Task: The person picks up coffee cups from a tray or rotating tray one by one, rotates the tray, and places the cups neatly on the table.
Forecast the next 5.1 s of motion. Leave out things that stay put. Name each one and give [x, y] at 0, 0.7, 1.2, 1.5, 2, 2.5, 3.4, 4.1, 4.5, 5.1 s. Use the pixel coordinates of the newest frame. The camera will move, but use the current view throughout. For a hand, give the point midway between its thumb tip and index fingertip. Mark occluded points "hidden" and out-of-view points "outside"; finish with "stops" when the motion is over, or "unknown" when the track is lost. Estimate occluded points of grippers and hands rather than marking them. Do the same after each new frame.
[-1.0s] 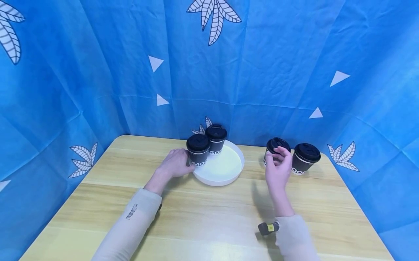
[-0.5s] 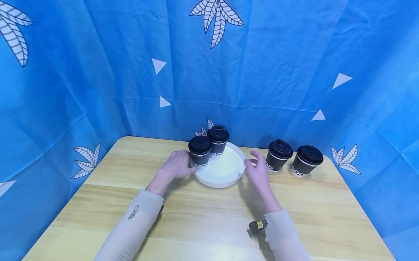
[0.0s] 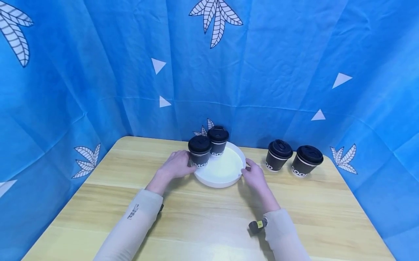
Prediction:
black lidded coffee cup: [217, 141] [219, 141] [221, 141] [222, 141] [224, 141] [226, 142] [228, 144] [231, 145] [232, 146] [233, 148]
black lidded coffee cup: [200, 152] [200, 151] [200, 148] [201, 147] [202, 146] [203, 145] [206, 142] [209, 141] [210, 140] [213, 140]
left hand: [191, 164] [189, 164] [189, 163] [189, 162] [190, 158] stops

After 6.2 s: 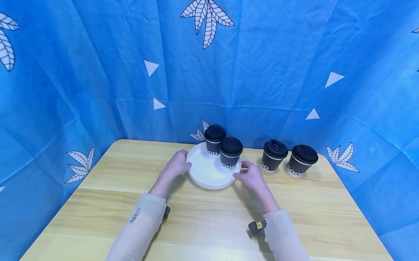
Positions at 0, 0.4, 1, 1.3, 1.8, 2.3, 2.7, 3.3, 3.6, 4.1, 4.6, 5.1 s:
black lidded coffee cup: [230, 153] [230, 154] [230, 155] [231, 155] [231, 155] [231, 155] [231, 155] [232, 153] [233, 152] [236, 151] [242, 154] [247, 157]
right hand: [235, 169] [234, 170] [237, 157] [235, 153] [231, 153] [230, 154] [230, 153] [230, 152] [232, 151] [235, 150] [240, 153] [244, 155]

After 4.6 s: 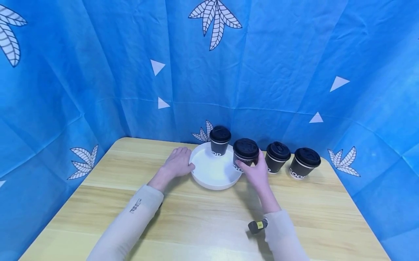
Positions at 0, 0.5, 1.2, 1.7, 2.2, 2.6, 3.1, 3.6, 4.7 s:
black lidded coffee cup: [245, 155] [250, 158] [258, 162] [266, 166] [274, 171] [283, 174] [293, 179] [305, 182] [320, 186]
right hand: [243, 154] [247, 156] [256, 160] [264, 165] [273, 169] [282, 173] [293, 178] [306, 180] [325, 184]

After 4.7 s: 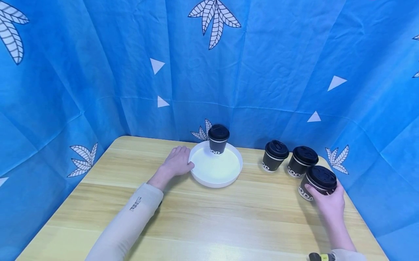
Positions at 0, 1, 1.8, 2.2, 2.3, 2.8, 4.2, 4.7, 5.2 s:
right hand: [322, 182] [325, 177] [307, 161] [292, 159] [288, 160] [269, 159] [240, 164] [239, 166] [238, 169]

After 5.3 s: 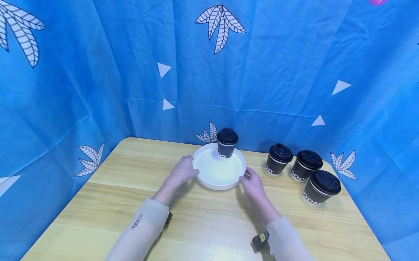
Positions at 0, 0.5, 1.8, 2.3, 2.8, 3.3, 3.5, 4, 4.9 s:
black lidded coffee cup: [227, 144] [230, 145] [235, 149] [237, 151] [238, 153] [239, 155] [239, 156] stops
left hand: [192, 165] [192, 162] [191, 160] [191, 164] [191, 161] [191, 159] [190, 157] [191, 163] [191, 161]
right hand: [241, 173] [242, 174] [240, 173] [240, 175] [243, 168] [243, 170] [242, 171] [241, 173] [247, 165]

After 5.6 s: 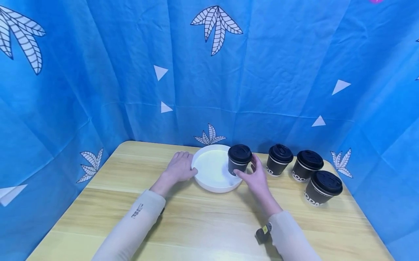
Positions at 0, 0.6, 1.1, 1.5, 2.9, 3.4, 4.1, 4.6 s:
black lidded coffee cup: [239, 160] [239, 160] [239, 160] [238, 160] [239, 158] [243, 157] [250, 161] [254, 162]
right hand: [242, 162] [239, 161] [238, 161] [238, 161] [237, 160] [241, 159] [248, 161] [252, 163]

